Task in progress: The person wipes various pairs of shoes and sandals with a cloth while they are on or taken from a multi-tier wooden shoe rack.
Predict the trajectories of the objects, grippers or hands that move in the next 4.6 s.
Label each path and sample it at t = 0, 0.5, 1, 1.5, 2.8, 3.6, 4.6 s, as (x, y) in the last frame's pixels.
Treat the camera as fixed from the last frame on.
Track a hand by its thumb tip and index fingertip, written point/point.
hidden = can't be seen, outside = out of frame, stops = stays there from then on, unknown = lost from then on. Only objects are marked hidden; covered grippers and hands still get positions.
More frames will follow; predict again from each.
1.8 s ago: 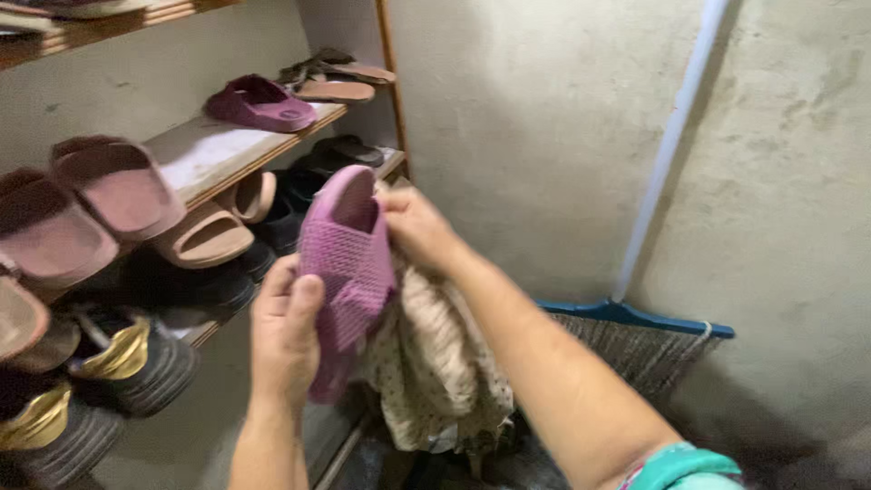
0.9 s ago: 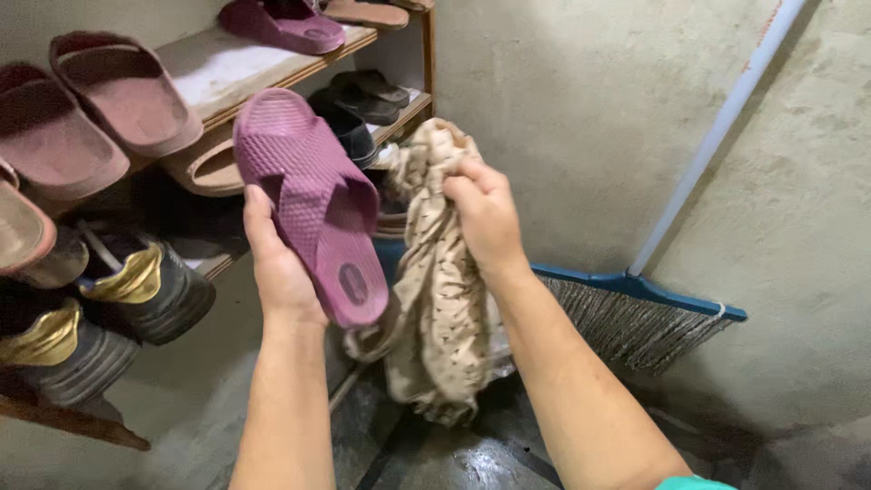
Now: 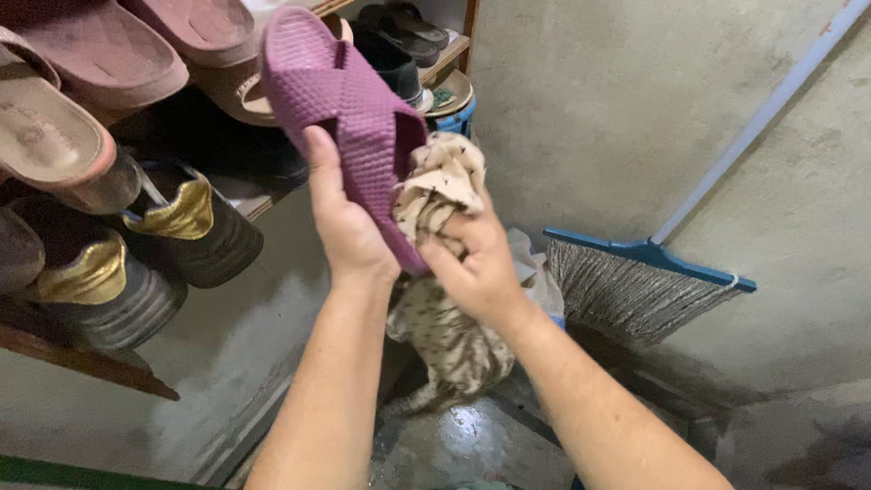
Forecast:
purple cross-strap slide sandal: (351, 136) (354, 144) (317, 74) outside outside outside outside
beige patterned cloth: (446, 259) (449, 271) (455, 207) (539, 61) (426, 29) (425, 7) (340, 107)
dusty pink bubble-strap slide sandal: (197, 24) (197, 24) (197, 24) (197, 24) (197, 24) (197, 24) outside
left hand: (304, 133)/(350, 106) (284, 145)/(346, 116) (276, 107)/(307, 54) outside outside outside (242, 112)/(219, 86)
right hand: (431, 246)/(419, 219) (437, 201)/(427, 177) (460, 184)/(454, 153) (512, 57)/(527, 25) (361, 14)/(372, 3) outside (329, 63)/(322, 5)

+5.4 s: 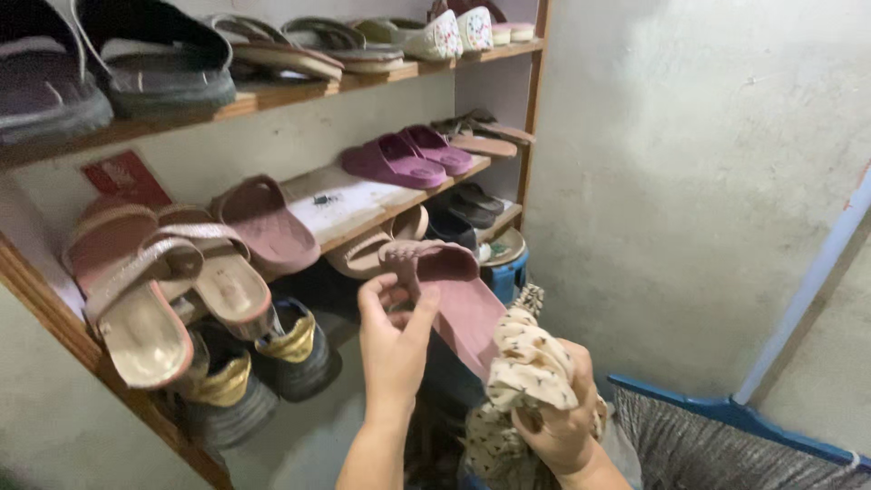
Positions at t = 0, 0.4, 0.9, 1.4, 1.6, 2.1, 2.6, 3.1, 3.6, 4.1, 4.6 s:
beige patterned cloth: (524, 388) (541, 402) (575, 471) (597, 376) (557, 365) (603, 346) (602, 368) (516, 380) (552, 430) (556, 427) (579, 424)
dusty pink bubble-strap slide sandal: (452, 299) (476, 301) (460, 324) (468, 320) (503, 280) (518, 337) (499, 322) (441, 338) (443, 379) (456, 397) (457, 400)
left hand: (431, 292)/(399, 279) (442, 291)/(457, 278) (413, 339)/(444, 310) (483, 322)/(511, 285) (481, 329)/(496, 292) (546, 345)/(571, 290) (508, 339)/(538, 303) (437, 354)/(462, 324) (504, 389)/(513, 363) (533, 388)/(542, 360) (539, 407)/(549, 390)
right hand: (504, 390)/(513, 366) (527, 393)/(538, 376) (563, 480)/(557, 459) (557, 333)/(559, 295) (526, 355)/(514, 326) (598, 255)/(589, 247) (593, 306)/(593, 286) (505, 396)/(506, 384) (535, 415)/(532, 379) (552, 430)/(520, 406) (562, 372)/(539, 354)

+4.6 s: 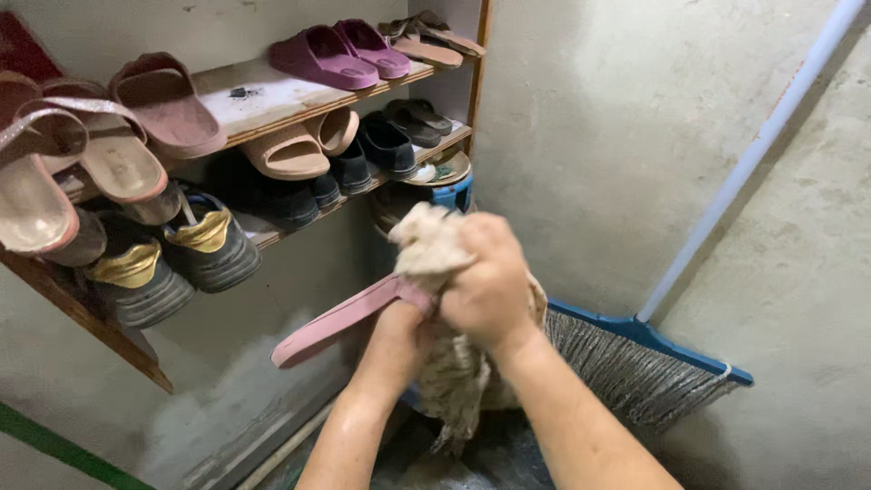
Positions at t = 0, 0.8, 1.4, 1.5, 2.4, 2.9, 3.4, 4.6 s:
beige patterned cloth: (449, 310) (485, 287) (460, 345) (480, 351) (481, 296) (444, 302) (413, 358) (378, 344)
dusty pink bubble-strap slide sandal: (367, 302) (378, 284) (374, 293) (381, 291) (410, 291) (370, 289) (317, 270) (346, 260)
left hand: (434, 307)/(444, 292) (406, 277)/(416, 262) (395, 274)/(400, 260) (394, 269)/(402, 261) (384, 257)/(385, 247) (349, 248)/(393, 258) (263, 255)/(302, 240) (289, 251)/(365, 234)
right hand: (441, 266)/(420, 248) (484, 241)/(476, 225) (460, 289)/(453, 284) (476, 286)/(470, 283) (460, 270)/(455, 241) (421, 286)/(416, 264) (429, 373)/(411, 357) (373, 344)/(373, 333)

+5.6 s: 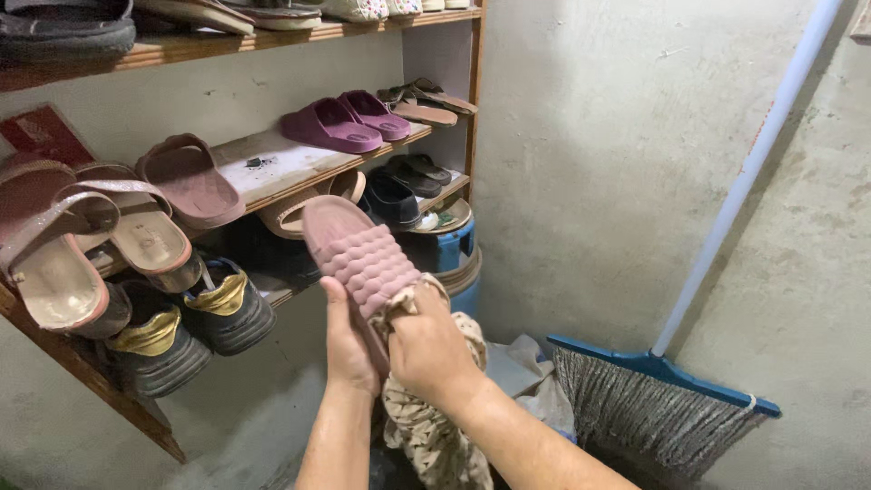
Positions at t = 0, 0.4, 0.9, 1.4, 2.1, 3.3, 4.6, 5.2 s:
beige patterned cloth: (429, 395) (400, 398) (438, 399) (409, 406) (419, 364) (472, 175) (438, 167) (292, 243)
dusty pink bubble-strap slide sandal: (365, 279) (309, 284) (369, 298) (312, 283) (348, 272) (394, 99) (376, 97) (372, 99)
left hand: (319, 279)/(371, 251) (249, 296)/(281, 251) (337, 311)/(372, 269) (289, 327)/(310, 258) (359, 310)/(316, 269) (401, 140)/(370, 107) (375, 152)/(353, 130) (229, 207)/(209, 188)
right hand: (395, 332)/(385, 316) (419, 398)/(400, 382) (401, 322)/(399, 311) (411, 335)/(405, 325) (404, 325)/(399, 306) (444, 143)/(443, 125) (405, 133)/(417, 120) (243, 231)/(240, 218)

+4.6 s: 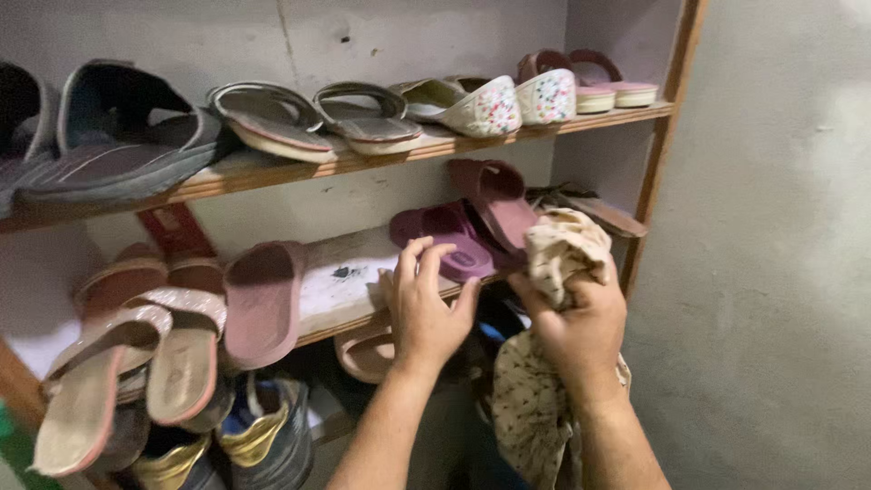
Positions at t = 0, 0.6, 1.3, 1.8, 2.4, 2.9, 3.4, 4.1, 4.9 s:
purple cross-strap slide sandal: (442, 240) (422, 249) stops
beige patterned cloth: (555, 340) (308, 422) outside outside outside outside outside outside outside
dusty pink bubble-strap slide sandal: (263, 304) (251, 287) (274, 309) (379, 427) (422, 451) outside outside outside outside
left hand: (474, 282)/(451, 251) (225, 378)/(202, 355) (208, 449)/(224, 424) outside/(297, 442) outside/(399, 474) outside outside outside outside
right hand: (515, 279)/(537, 261) (256, 390)/(259, 371) (256, 469)/(244, 438) outside outside outside outside outside outside

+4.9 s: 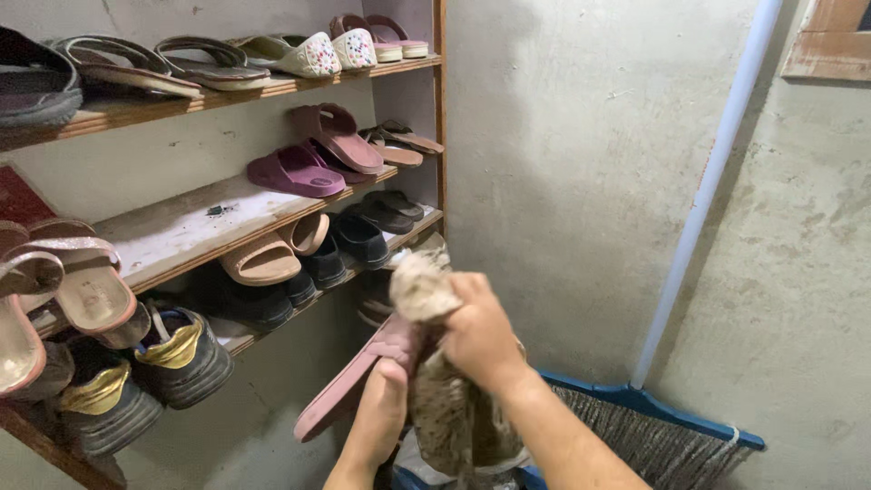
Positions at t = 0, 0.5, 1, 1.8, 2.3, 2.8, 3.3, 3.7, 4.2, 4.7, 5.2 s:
beige patterned cloth: (449, 365) (440, 332) (448, 334) (468, 362) (398, 390) (431, 403) (469, 426) (510, 431) (520, 450) (561, 479) outside
dusty pink bubble-strap slide sandal: (365, 370) (358, 367) (349, 354) (331, 348) (343, 331) (376, 333) (415, 332) (447, 328) (442, 372) (436, 383) (462, 394)
left hand: (386, 368)/(424, 349) (394, 338)/(393, 337) (350, 334)/(356, 323) (304, 345)/(315, 317) (317, 339)/(341, 316) (351, 344)/(373, 321) (391, 342)/(409, 324) (364, 336)/(372, 323) (383, 357)/(442, 321) (382, 369)/(408, 327) (396, 389)/(443, 337)
right hand: (448, 322)/(424, 307) (415, 312)/(401, 290) (451, 311)/(433, 283) (466, 319)/(461, 307) (388, 392)/(380, 366) (403, 393)/(398, 356) (443, 399)/(437, 388) (487, 362)/(482, 355) (492, 396)/(482, 396) (529, 429)/(515, 415) (537, 435)/(520, 418)

